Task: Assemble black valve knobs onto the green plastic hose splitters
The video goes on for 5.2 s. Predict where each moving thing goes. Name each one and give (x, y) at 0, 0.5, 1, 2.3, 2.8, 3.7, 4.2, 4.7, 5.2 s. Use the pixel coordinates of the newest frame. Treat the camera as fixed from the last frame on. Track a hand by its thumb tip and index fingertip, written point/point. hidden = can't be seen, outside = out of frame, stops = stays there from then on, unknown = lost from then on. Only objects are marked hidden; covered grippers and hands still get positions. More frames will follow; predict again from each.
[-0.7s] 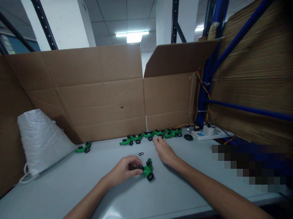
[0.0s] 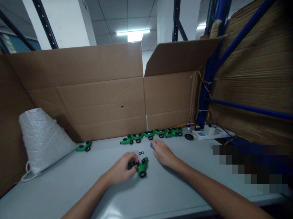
green Y-shaped hose splitter: (141, 167) (139, 165) (137, 164) (133, 159) (133, 162) (135, 159) (135, 158) (136, 157) (133, 156)
small black O-ring: (140, 153) (140, 153) hidden (146, 147) (142, 152) (142, 154) (141, 154) (143, 153) (140, 151)
left hand: (136, 168)/(139, 163) (135, 167)/(141, 164) (141, 168)/(142, 163) (137, 158)/(135, 158) (139, 163)/(137, 161) (139, 163)/(137, 159) (139, 162)/(141, 154) (139, 162)/(143, 152) (137, 158)/(140, 152)
right hand: (157, 149)/(152, 148) (147, 155)/(139, 154) (146, 156)/(145, 156) (149, 149)/(147, 149) (142, 154)/(142, 151) (140, 155)/(140, 154) (142, 153)/(144, 154) (143, 151)/(145, 153) (142, 150)/(140, 149)

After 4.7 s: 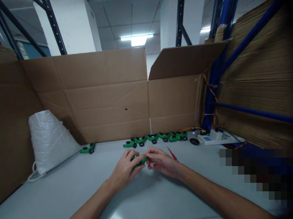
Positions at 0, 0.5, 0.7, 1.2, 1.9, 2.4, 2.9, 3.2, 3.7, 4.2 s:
green Y-shaped hose splitter: (139, 161) (136, 160) (136, 160) (133, 160) (135, 162) (137, 161) (135, 161) (135, 161) (134, 162) (131, 160)
left hand: (142, 166)/(146, 156) (140, 162)/(144, 155) (140, 161)/(142, 155) (138, 157)/(139, 152) (141, 165)/(140, 159) (142, 165)/(140, 159) (140, 160)/(139, 154) (133, 150)/(136, 150) (136, 152)/(137, 158) (133, 151)/(132, 147)
right hand: (146, 155)/(148, 157) (145, 153)/(143, 153) (144, 155)/(142, 155) (143, 158)/(142, 157) (145, 161)/(143, 160) (147, 163)/(146, 163) (145, 161)/(146, 163) (143, 162)/(145, 163) (142, 166)/(144, 166) (151, 154)/(149, 154)

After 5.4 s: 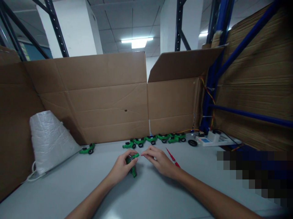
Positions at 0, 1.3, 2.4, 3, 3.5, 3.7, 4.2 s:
small black O-ring: (142, 155) (143, 159) (142, 161) (141, 161) (140, 161) (141, 162) hidden
left hand: (139, 159)/(139, 155) (141, 162)/(141, 159) (140, 163)/(141, 162) (138, 162)/(139, 161) (141, 161)/(139, 162) (141, 161)/(139, 161) (138, 156)/(137, 160)
right hand: (146, 156)/(142, 157) (143, 157)/(145, 158) (142, 160)/(143, 161) (143, 164)/(141, 161) stops

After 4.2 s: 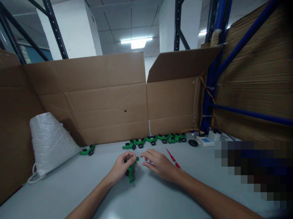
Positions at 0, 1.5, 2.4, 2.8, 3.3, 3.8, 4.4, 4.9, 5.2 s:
green Y-shaped hose splitter: (130, 167) (132, 171) (136, 169) (137, 169) (136, 167) (137, 172) (137, 173) (138, 174) (137, 169)
left hand: (138, 157)/(137, 160) (138, 159)/(137, 162) (139, 157)/(138, 163) (139, 159)/(138, 165) (137, 156)/(138, 162) (139, 159)/(140, 166) (141, 161)/(141, 168) (141, 163)/(140, 170) (138, 158)/(139, 161)
right hand: (144, 164)/(141, 159) (143, 171)/(144, 170) (146, 163)/(145, 163) (146, 163)/(143, 159) (146, 165)/(144, 164) (148, 169)/(147, 168) (148, 172)/(147, 169) (150, 172)/(149, 170) (149, 171)/(149, 167)

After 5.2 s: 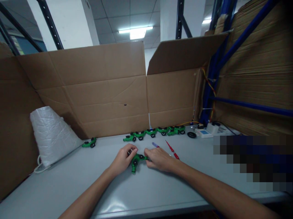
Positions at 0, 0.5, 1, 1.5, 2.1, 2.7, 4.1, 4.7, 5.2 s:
green Y-shaped hose splitter: (136, 159) (138, 159) (140, 164) (134, 150) (138, 151) (138, 153) (138, 152) (138, 152) (140, 154)
left hand: (138, 150)/(138, 153) (138, 151)/(138, 155) (142, 160)/(140, 161) (135, 147)/(134, 149) (142, 158)/(139, 148) (142, 156)/(140, 154) (140, 156)/(142, 155) (137, 146)/(140, 153) (139, 149)/(142, 154)
right hand: (148, 161)/(148, 158) (147, 156)/(146, 154) (146, 154)/(141, 152) (144, 154)/(144, 147) (144, 152)/(147, 153) (146, 155)/(147, 156) (142, 155)/(145, 155) stops

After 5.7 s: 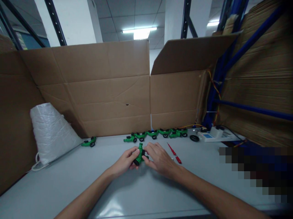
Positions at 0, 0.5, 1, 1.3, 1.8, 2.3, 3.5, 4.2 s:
green Y-shaped hose splitter: (140, 155) (142, 161) (142, 155) (140, 151) (140, 151) (141, 157) (140, 153) (140, 157)
left hand: (141, 150)/(141, 157) (142, 152)/(142, 161) (142, 151)/(142, 156) (141, 153)/(141, 148) (140, 152)/(141, 148) (142, 152)/(142, 157) (142, 154)/(140, 155) (141, 152)/(141, 155)

